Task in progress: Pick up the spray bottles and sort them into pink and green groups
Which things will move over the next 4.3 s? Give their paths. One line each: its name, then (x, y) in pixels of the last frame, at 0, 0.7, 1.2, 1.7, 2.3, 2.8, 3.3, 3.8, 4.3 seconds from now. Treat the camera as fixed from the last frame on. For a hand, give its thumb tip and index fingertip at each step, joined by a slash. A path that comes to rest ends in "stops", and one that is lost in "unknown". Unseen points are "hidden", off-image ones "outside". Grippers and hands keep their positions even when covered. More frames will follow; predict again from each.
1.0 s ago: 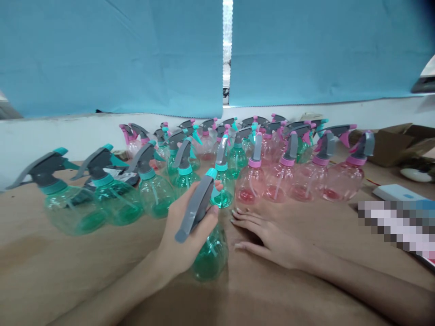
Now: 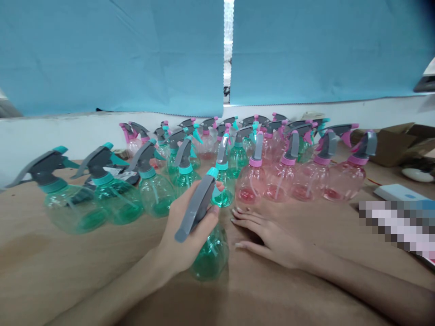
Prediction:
green spray bottle with grey trigger: (207, 235) (207, 235) (207, 236) (205, 235) (84, 270) outside outside (1, 231) (11, 228)
green spray bottle with grey trigger: (69, 197) (69, 197) (69, 197) (69, 197) (69, 197) (69, 197) (61, 216) (65, 216) (68, 216)
left hand: (218, 209)/(223, 193) (216, 210)/(219, 201) (216, 208)/(221, 193) (213, 213)/(218, 194) (74, 269)/(87, 238) outside outside (5, 213)/(3, 207) (9, 214)/(3, 204)
right hand: (241, 248)/(230, 219) (240, 248)/(231, 220) (240, 251)/(231, 221) (207, 285)/(205, 223) outside/(86, 256) outside/(64, 207) (25, 241)/(80, 191) unknown

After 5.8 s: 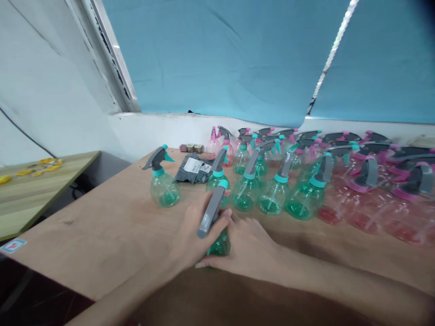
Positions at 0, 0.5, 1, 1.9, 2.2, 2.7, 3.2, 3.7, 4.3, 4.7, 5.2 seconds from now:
green spray bottle with grey trigger: (217, 226) (229, 227) (264, 221) (297, 218) (299, 215) stops
left hand: (229, 212)/(227, 195) (243, 205)/(243, 194) (279, 204)/(279, 190) (312, 202)/(311, 192) (310, 201)/(312, 190) (306, 201)/(313, 190) (302, 202)/(310, 200) (306, 199)/(313, 190) (309, 197)/(310, 189) (307, 197)/(309, 186) (307, 196)/(308, 184)
right hand: (200, 266)/(211, 219) (228, 265)/(236, 221) (286, 281)/(275, 234) (308, 278)/(292, 232) (309, 278)/(292, 232) (309, 277)/(291, 234) (309, 277)/(292, 234) (310, 275)/(293, 234) (307, 261)/(297, 230) (311, 259)/(298, 230) (321, 258)/(306, 231)

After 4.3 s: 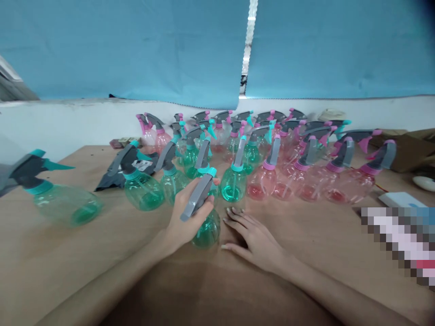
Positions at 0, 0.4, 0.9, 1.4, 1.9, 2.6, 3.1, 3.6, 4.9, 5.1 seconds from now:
left hand: (214, 195)/(218, 185) (213, 195)/(218, 182) (213, 194)/(217, 180) (213, 195)/(217, 185) (210, 200)/(214, 196) (211, 195)/(217, 182) (212, 194)/(216, 183) (212, 194)/(216, 183) (210, 199)/(214, 198) (211, 197)/(217, 188)
right hand: (225, 250)/(224, 220) (229, 247)/(225, 220) (238, 243)/(231, 219) stops

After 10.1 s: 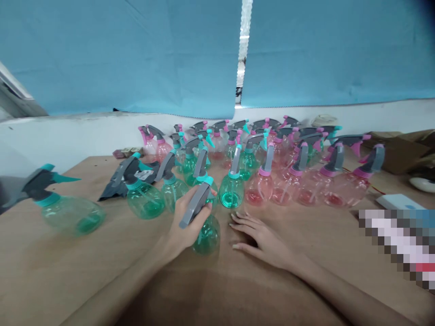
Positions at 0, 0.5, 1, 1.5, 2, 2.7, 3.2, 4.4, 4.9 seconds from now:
green spray bottle with grey trigger: (204, 221) (204, 223) (205, 221) (205, 223) (192, 229) (97, 246) (107, 216) (109, 200) (109, 200)
green spray bottle with grey trigger: (142, 193) (142, 193) (142, 193) (142, 193) (142, 193) (142, 193) (142, 193) (143, 200) (145, 209)
left hand: (211, 203)/(214, 198) (211, 207)/(212, 208) (212, 203)/(216, 191) (211, 204)/(216, 191) (198, 213)/(199, 197) (88, 253)/(83, 227) (73, 315)/(78, 286) (117, 243)/(123, 228) (100, 257)/(109, 244)
right hand: (237, 250)/(230, 227) (237, 250)/(229, 226) (237, 250)/(229, 226) (237, 250)/(229, 226) (203, 267)/(203, 225) (82, 270)/(92, 236) (87, 232)/(107, 205) (126, 215)/(143, 185) (124, 221)/(146, 202)

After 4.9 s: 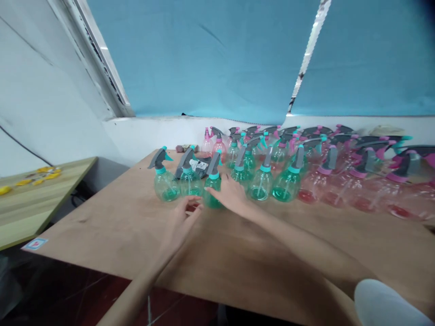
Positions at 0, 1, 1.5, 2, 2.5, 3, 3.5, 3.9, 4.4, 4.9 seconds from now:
green spray bottle with grey trigger: (213, 185) (285, 211) (288, 203) stops
left hand: (202, 205)/(201, 200) (300, 195)/(300, 180) (303, 188)/(303, 177) (301, 188)/(306, 180) (304, 188)/(306, 177) (305, 186)/(306, 175) (305, 186)/(307, 177) (305, 186)/(306, 177) (306, 186)/(308, 177) (302, 189)/(307, 186)
right hand: (208, 187)/(219, 178) (294, 231)/(289, 204) (312, 228)/(300, 205) (310, 227)/(298, 205) stops

